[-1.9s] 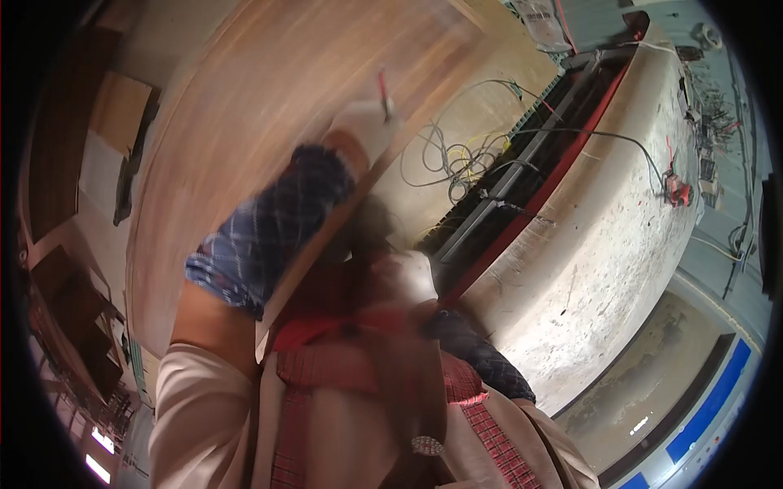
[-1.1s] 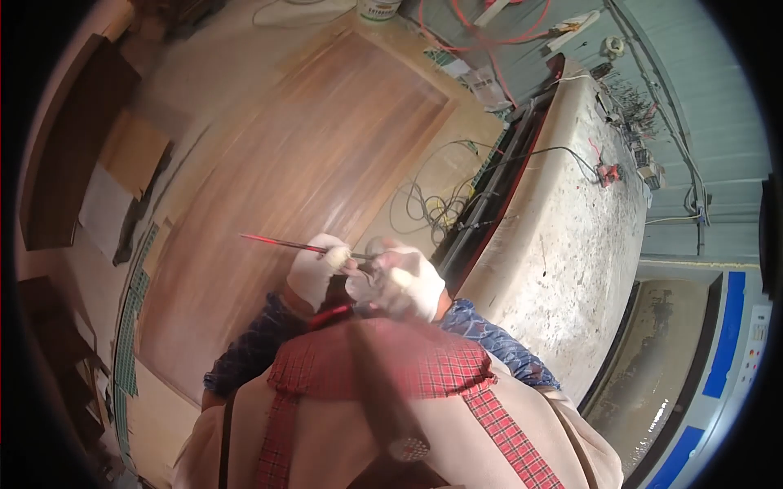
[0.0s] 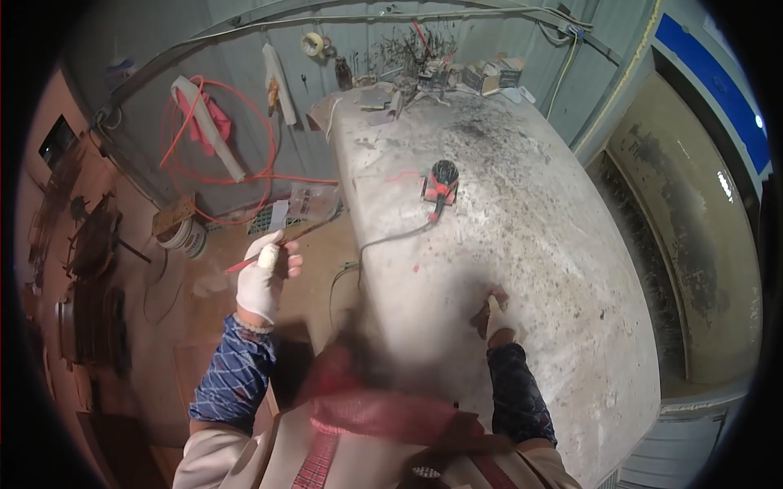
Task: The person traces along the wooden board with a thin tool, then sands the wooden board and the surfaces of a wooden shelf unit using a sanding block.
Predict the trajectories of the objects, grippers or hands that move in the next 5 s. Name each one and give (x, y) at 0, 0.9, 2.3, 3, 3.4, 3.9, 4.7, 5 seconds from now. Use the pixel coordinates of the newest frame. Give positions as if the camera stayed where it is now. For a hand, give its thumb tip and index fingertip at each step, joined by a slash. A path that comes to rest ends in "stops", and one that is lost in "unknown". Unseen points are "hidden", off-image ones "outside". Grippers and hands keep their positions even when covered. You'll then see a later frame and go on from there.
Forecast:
thin red-handled brush: (283, 242) (407, 126) (407, 126) (407, 126) hidden hidden hidden hidden
thin black brush: hidden hidden (308, 120) (240, 304) (259, 381) (277, 431) stops
small worn sanding block: (487, 312) hidden (503, 223) (267, 293) (266, 394) (339, 392) stops
left hand: (269, 245)/(279, 233) (409, 68)/(397, 62) (274, 131)/(280, 123) (256, 338)/(246, 328) (265, 415)/(257, 410) (278, 427)/(278, 427) stops
right hand: (488, 297)/(496, 292) (495, 225)/(505, 214) (510, 206)/(504, 205) (266, 269)/(253, 267) (263, 380)/(257, 383) (328, 379)/(324, 380) stops

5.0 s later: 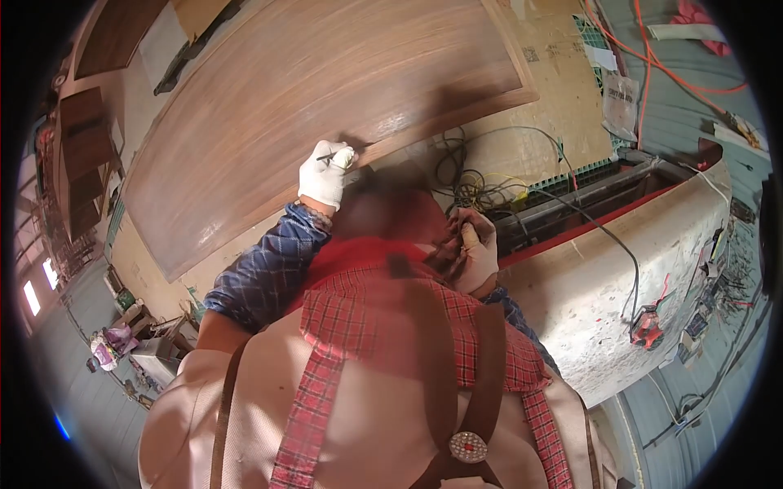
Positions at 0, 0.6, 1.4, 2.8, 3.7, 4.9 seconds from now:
thin black brush: (336, 154) (287, 181) (280, 169) (481, 68) (423, 81) (682, 199)
small worn sanding block: (451, 244) (433, 241) (410, 245) (471, 242) (472, 247) hidden
left hand: (347, 151)/(347, 151) (298, 177)/(295, 178) (293, 171)/(286, 175) (494, 81)/(479, 79) (437, 94)/(427, 96) (673, 165)/(676, 156)
right hand: (464, 222)/(463, 219) (444, 214)/(435, 215) (424, 218)/(412, 219) (483, 231)/(488, 217) (486, 231)/(488, 221) (575, 331)/(585, 318)

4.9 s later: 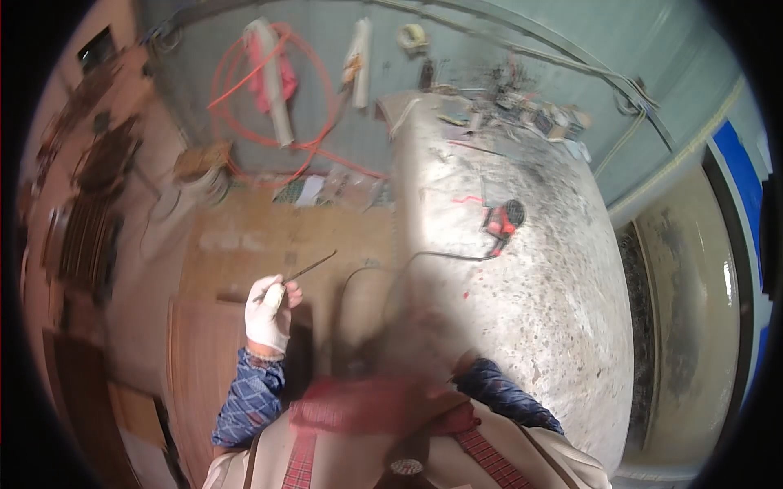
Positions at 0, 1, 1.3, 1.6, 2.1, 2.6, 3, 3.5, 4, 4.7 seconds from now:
thin black brush: (303, 271) (494, 68) (491, 72) hidden hidden hidden (273, 379) (301, 476) (292, 474) (292, 472)
small worn sanding block: hidden (538, 282) (540, 279) (540, 281) (536, 283) hidden hidden hidden (342, 392) (353, 390)
left hand: (276, 288)/(277, 279) (500, 69)/(495, 70) (500, 88)/(499, 87) (503, 77)/(498, 78) (452, 84)/(458, 86) (262, 308)/(269, 304) (266, 403)/(269, 395) (300, 483)/(301, 479) (288, 480)/(291, 477) (288, 476)/(291, 475)
right hand: (423, 330)/(418, 320) (523, 260)/(536, 255) (523, 264)/(535, 258) (523, 266)/(537, 259) (524, 256)/(536, 251) (537, 259)/(540, 254) (460, 295)/(460, 291) (392, 315)/(388, 310) (337, 389)/(328, 388) (350, 390)/(342, 389)

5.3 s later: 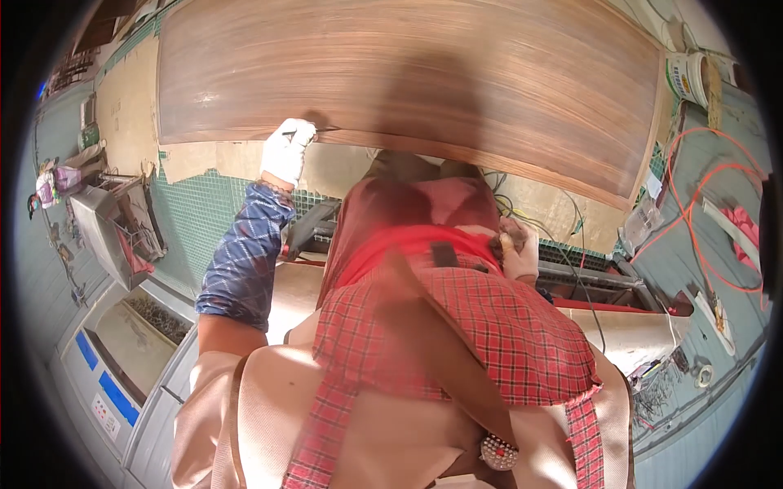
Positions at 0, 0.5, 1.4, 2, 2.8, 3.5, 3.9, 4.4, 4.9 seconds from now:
thin black brush: (311, 131) (244, 131) (260, 129) (198, 136) (270, 156) (387, 118) (445, 79) (627, 232) (693, 389)
small worn sanding block: (505, 241) (501, 231) (501, 227) (473, 217) (374, 155) hidden hidden (552, 376) (531, 399)
left hand: (312, 134)/(310, 131) (239, 127)/(241, 129) (257, 124)/(260, 125) (194, 127)/(192, 130) (241, 159)/(252, 155) (353, 104)/(359, 103) (403, 45)/(412, 50) (641, 216)/(631, 214) (699, 393)/(698, 386)
right hand: (501, 240)/(507, 224) (495, 235)/(500, 220) (490, 232)/(494, 213) (471, 214)/(471, 205) (377, 162)/(374, 155) (575, 179)/(575, 184) (478, 234)/(477, 232) (560, 383)/(564, 377) (533, 402)/(535, 408)

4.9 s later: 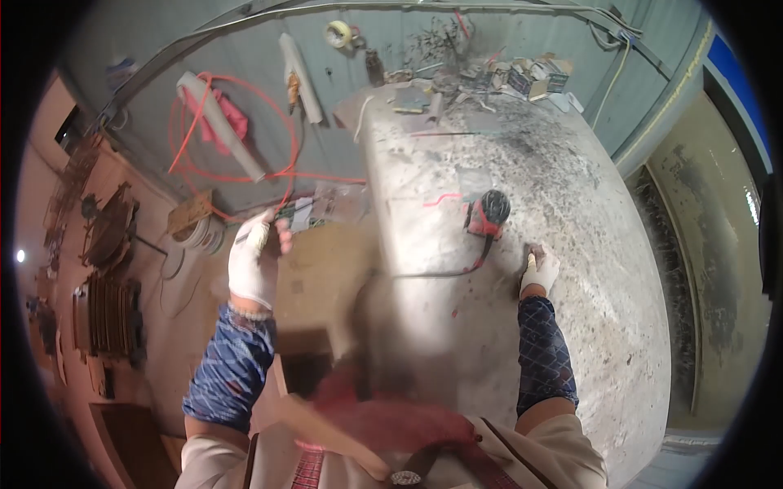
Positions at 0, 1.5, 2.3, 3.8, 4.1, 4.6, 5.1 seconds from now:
thin black brush: (272, 225) (443, 42) (277, 237) outside outside outside outside
small worn sanding block: (527, 265) (533, 233) hidden (356, 485) outside outside outside
left hand: (259, 224)/(270, 213) (448, 37)/(446, 40) (256, 239)/(266, 239) outside outside outside outside
right hand: (531, 258)/(538, 247) (528, 236)/(538, 227) (532, 217)/(534, 212) (350, 487)/(343, 482) outside outside outside

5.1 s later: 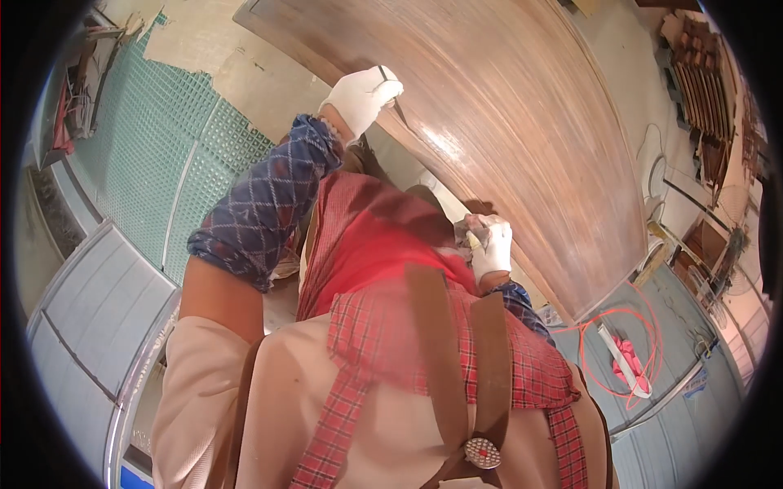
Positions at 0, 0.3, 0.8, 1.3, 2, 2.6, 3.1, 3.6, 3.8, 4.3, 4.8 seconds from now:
thin black brush: (394, 98) (356, 64) (287, 13) (261, 14) (226, 19) (215, 132) (334, 127) (520, 195) (520, 199) (552, 198) (554, 232)
small worn sanding block: (471, 231) (458, 171) (398, 130) (376, 115) (333, 95) (336, 95) (474, 213) (548, 290) (553, 306) (542, 276) (572, 301)
left hand: (395, 87)/(398, 93) (373, 84)/(382, 80) (290, 9)/(287, 12) (306, 51)/(309, 49) (220, 14)/(224, 14) (189, 132)/(200, 128) (311, 104)/(321, 107) (537, 168)/(532, 170) (539, 173)/(532, 177) (568, 176)/(565, 179) (563, 216)/(557, 217)
right hand: (470, 229)/(473, 221) (460, 180)/(460, 164) (407, 145)/(391, 120) (381, 131)/(368, 105) (334, 96)/(332, 88) (342, 102)/(332, 87) (473, 213)/(474, 210) (550, 291)/(551, 290) (554, 304)/(555, 307) (545, 275)/(544, 276) (575, 302)/(571, 304)

